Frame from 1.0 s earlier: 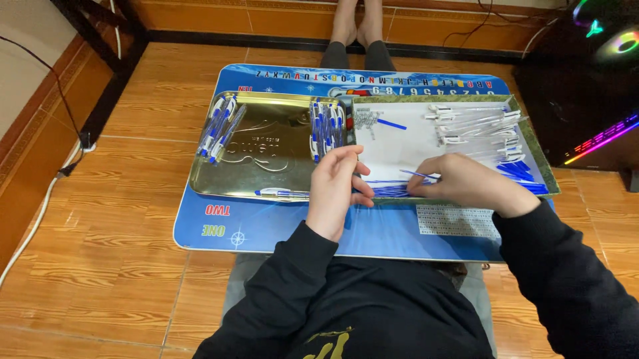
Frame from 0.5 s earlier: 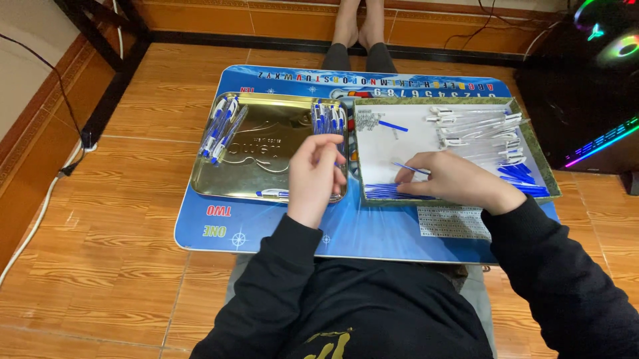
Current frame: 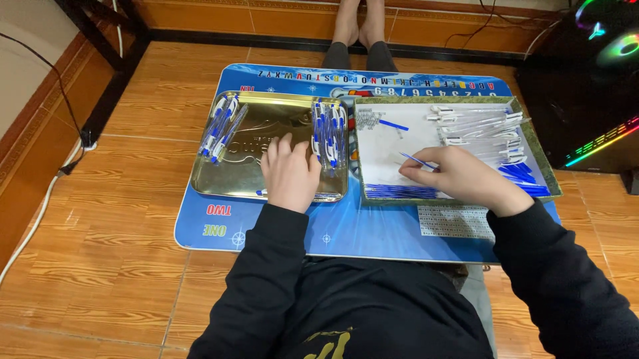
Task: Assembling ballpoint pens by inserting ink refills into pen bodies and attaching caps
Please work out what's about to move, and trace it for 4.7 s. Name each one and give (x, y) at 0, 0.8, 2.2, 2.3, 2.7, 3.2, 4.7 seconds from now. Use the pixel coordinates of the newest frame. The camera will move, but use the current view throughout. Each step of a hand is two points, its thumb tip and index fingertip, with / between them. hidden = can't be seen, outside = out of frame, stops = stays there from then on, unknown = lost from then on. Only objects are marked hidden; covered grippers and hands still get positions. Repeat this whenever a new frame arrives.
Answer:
blue ink refill: (421, 163) (417, 169) (450, 148) (438, 153) (435, 153) (418, 157) (539, 175)
clear pen with white clip: hidden (318, 134) (368, 158) (372, 163) (370, 153) (384, 150) (380, 158)
left hand: (312, 156)/(306, 146) (314, 150)/(312, 143) (370, 133)/(368, 112) (372, 134)/(376, 122) (367, 133)/(385, 128) (368, 134)/(369, 126) (383, 150)/(392, 145)
right hand: (404, 175)/(402, 170) (402, 173)/(397, 182) (449, 137)/(423, 143) (437, 145)/(414, 146) (433, 146)/(409, 146) (417, 154)/(399, 153) (513, 173)/(511, 164)

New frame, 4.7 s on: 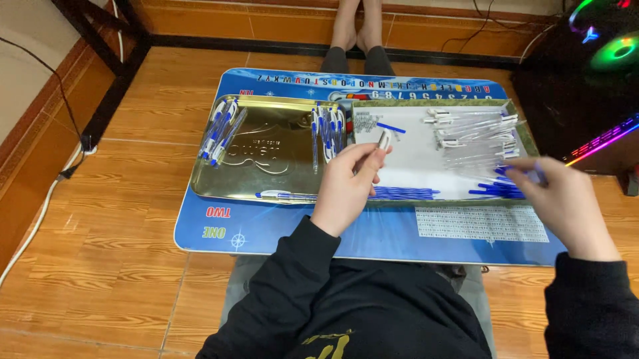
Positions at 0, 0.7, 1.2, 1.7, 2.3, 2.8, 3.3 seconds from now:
blue ink refill: (535, 176) hidden hidden (487, 77) (475, 170) (536, 160) (587, 152)
clear pen with white clip: (377, 160) (336, 144) (336, 145) (350, 156) (447, 138) (572, 106) (548, 144)
blue ink refill: hidden hidden hidden hidden (409, 152) (412, 159) (365, 152)
left hand: (380, 152)/(390, 147) (336, 140)/(344, 142) (336, 140)/(345, 141) (344, 130)/(348, 106) (379, 166)/(385, 160) (385, 177)/(396, 171) (365, 161)/(372, 167)

